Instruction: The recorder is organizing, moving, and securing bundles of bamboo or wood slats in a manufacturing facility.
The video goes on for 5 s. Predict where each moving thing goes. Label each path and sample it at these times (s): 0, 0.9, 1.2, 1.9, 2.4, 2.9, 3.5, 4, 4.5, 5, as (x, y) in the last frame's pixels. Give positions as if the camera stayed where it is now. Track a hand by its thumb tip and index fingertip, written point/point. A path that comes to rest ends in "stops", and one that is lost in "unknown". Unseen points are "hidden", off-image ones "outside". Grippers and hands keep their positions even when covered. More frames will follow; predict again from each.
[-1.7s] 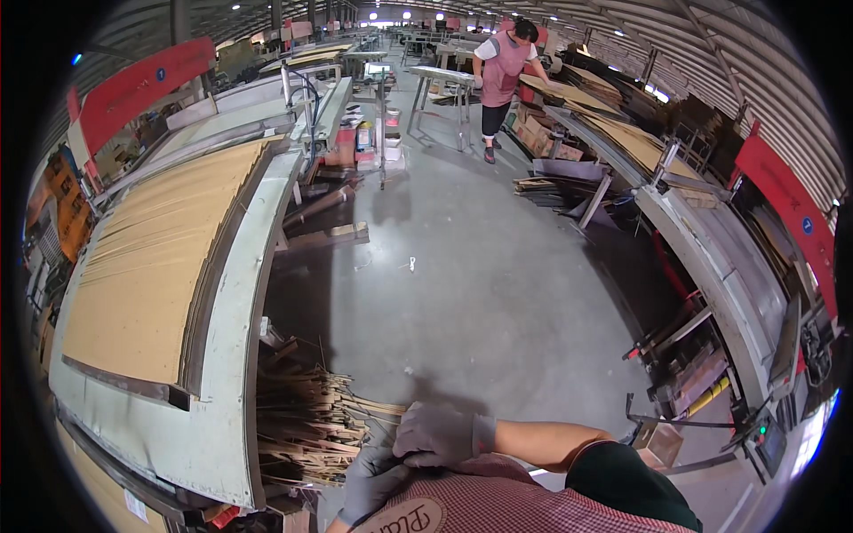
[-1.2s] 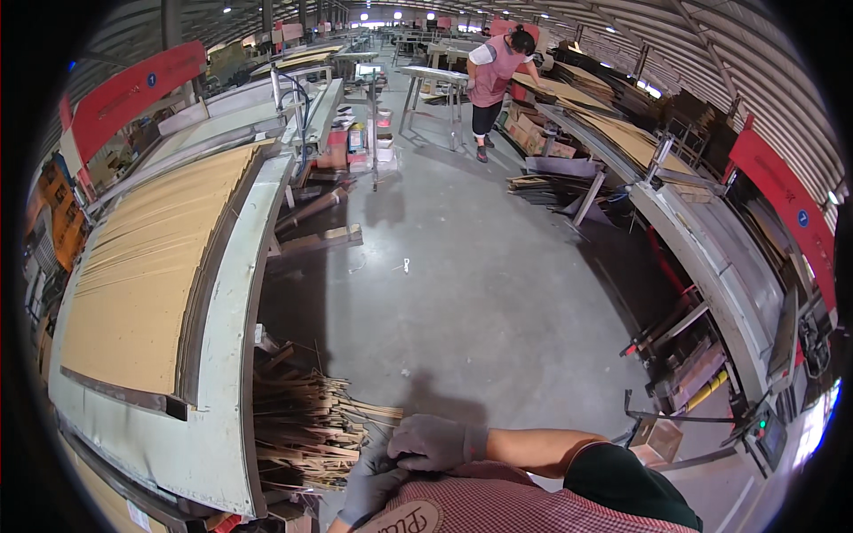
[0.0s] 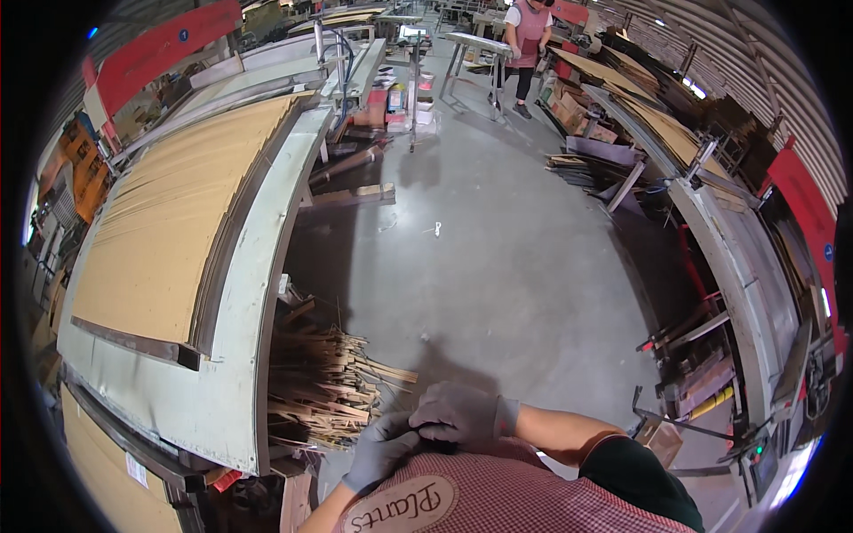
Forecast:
left hand: (415, 436)/(420, 417) (415, 433)/(420, 418) (418, 440)/(424, 417) (419, 435)/(426, 426) (424, 438)/(432, 425) (423, 442)/(427, 428) (398, 433)/(397, 414) (421, 437)/(422, 423) (419, 425)/(426, 417) (434, 430)/(427, 421)
right hand: (424, 435)/(416, 426) (427, 436)/(424, 428) (429, 440)/(429, 430) (428, 436)/(434, 430) (432, 438)/(434, 432) (433, 442)/(437, 435) (428, 429)/(416, 409) (435, 416)/(425, 403) (446, 408)/(435, 384) (444, 438)/(431, 428)

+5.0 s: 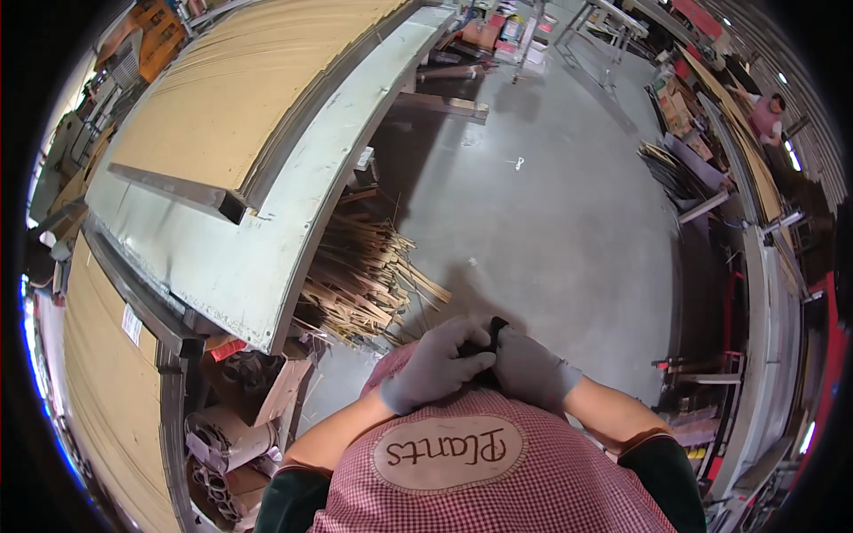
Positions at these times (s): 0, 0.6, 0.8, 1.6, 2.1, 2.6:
bundle of wood strips in a grey sheet: (357, 277) (357, 277) (357, 277) (357, 277) (357, 277) (326, 253)
left hand: (488, 358)/(483, 345) (433, 358)/(435, 336) (378, 384)/(375, 372) (322, 362)/(314, 362) (282, 333)/(288, 339) (292, 287)/(289, 283)
right hand: (487, 370)/(477, 355) (513, 394)/(511, 385) (552, 399)/(545, 409) (462, 293)/(466, 287) (431, 267)/(433, 267) (381, 205)/(380, 201)

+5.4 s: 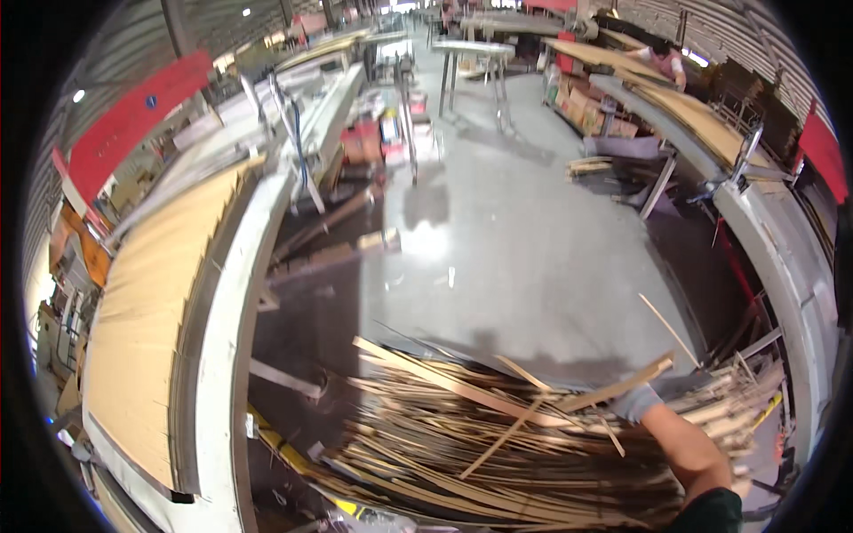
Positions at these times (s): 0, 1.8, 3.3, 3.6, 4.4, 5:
bundle of wood strips in a grey sheet: (513, 446) (535, 59) (439, 8) (421, 11) (415, 20) (425, 29)
left hand: (488, 529)/(482, 525) (539, 61)/(529, 69) (448, 4)/(448, 8) (431, 7)/(430, 10) (415, 25)/(415, 28) (434, 37)/(434, 40)
right hand: (604, 401)/(605, 394) (638, 74)/(644, 74) (487, 4)/(488, 4) outside (441, 15)/(442, 15) (452, 20)/(454, 18)

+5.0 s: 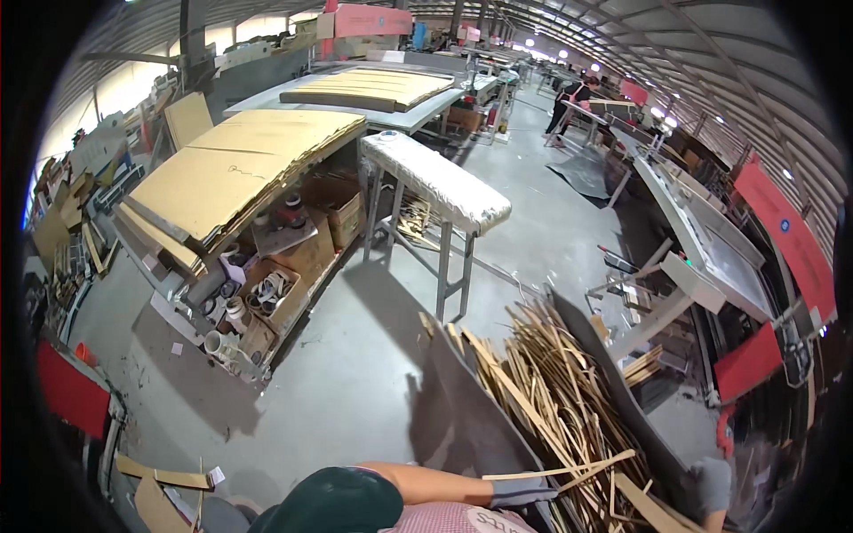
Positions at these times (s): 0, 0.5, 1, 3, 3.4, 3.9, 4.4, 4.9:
bundle of wood strips in a grey sheet: (560, 413) (580, 351) (517, 295) hidden hidden hidden hidden hidden
metal stand with foil-wrapped top: (433, 185) (433, 185) (432, 176) (321, 209) (323, 152) (324, 94) stops
red-handled knife: hidden hidden hidden (371, 150) (370, 150) (369, 150) (383, 130) (376, 126)
left hand: (556, 487)/(541, 498) (549, 402)/(542, 404) (446, 234)/(463, 238) (366, 228)/(357, 237) (353, 192)/(351, 198) (343, 117)/(340, 115) (344, 127)/(335, 122) (345, 126)/(336, 122)
right hand: (685, 480)/(694, 478) (660, 445)/(662, 441) (593, 395)/(592, 394) (375, 162)/(371, 155) (356, 160)/(357, 161) (373, 152)/(374, 151) (398, 124)/(391, 129) (391, 124)/(382, 121)

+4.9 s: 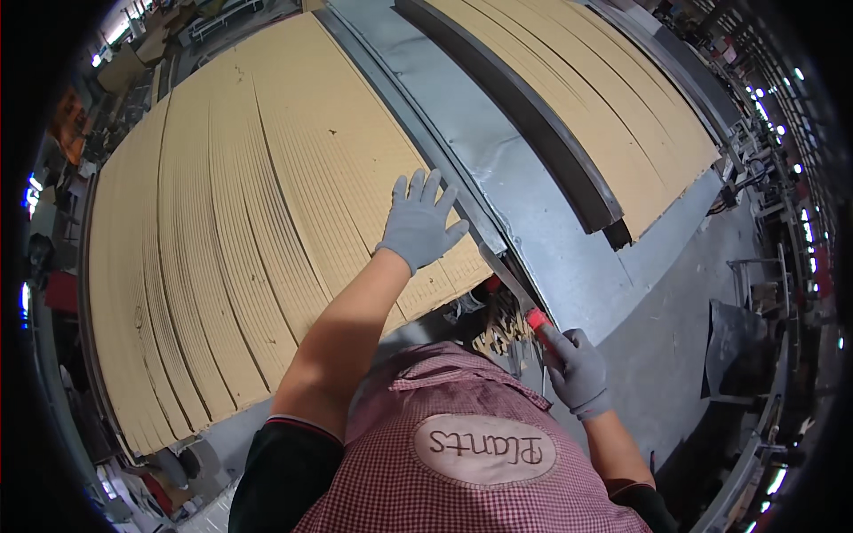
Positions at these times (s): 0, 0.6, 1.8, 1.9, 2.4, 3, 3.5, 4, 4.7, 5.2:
red-handled knife: (528, 306) (497, 284) (506, 358) (505, 344) hidden hidden hidden hidden hidden hidden
long veneer offcut strip: hidden hidden hidden hidden (410, 156) (505, 269) (663, 358) (607, 424) hidden hidden
left hand: (462, 223)/(451, 184) (463, 219)/(453, 183) (451, 221)/(444, 182) (451, 222)/(444, 182) (443, 236)/(430, 199) (506, 358)/(503, 357) (660, 407)/(657, 400) (597, 387)/(597, 392) (674, 305)/(678, 289) (666, 246)/(669, 230)
right hand: (554, 355)/(547, 327) (522, 310)/(512, 289) (504, 371)/(504, 366) (503, 339)/(496, 341) (449, 236)/(451, 222) (564, 412)/(553, 385) (561, 523)/(568, 505) outside (641, 391)/(637, 387) (695, 283)/(691, 284)

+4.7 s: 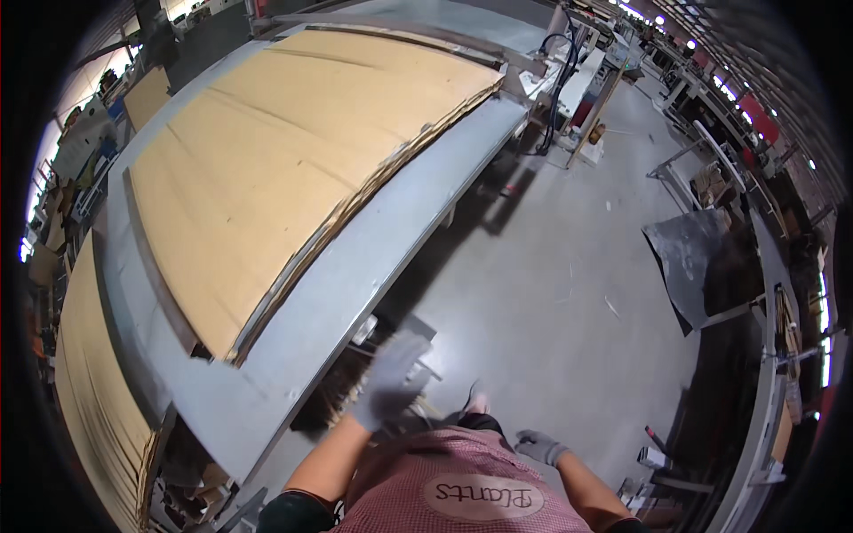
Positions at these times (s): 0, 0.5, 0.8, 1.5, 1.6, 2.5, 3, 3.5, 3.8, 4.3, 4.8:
white-handled knife: hidden hidden hidden hidden (548, 81) (632, 144) (546, 125) (507, 115) (502, 122) (508, 138) (591, 122)
stack of tan veneer sheets: (280, 160) (280, 160) (280, 160) (280, 160) (280, 160) (355, 101) (366, 92) (383, 72) stops
left hand: (423, 375)/(422, 347) (386, 290)/(379, 265) (459, 173)/(457, 166) (495, 78)/(490, 76) (494, 83)/(490, 82) (484, 79)/(482, 74) (484, 93)/(478, 97) (478, 91)/(471, 88) (479, 92)/(469, 90) (477, 92)/(468, 89) (476, 92)/(467, 77)
right hand: (510, 448)/(513, 438) (563, 260)/(564, 260) (547, 138)/(540, 141) (547, 79)/(550, 77) (542, 86)/(545, 86) (625, 154)/(627, 154) (562, 132)/(555, 123) (526, 122)/(520, 115) (516, 125)/(514, 123) (526, 144)/(525, 143) (587, 112)/(584, 112)

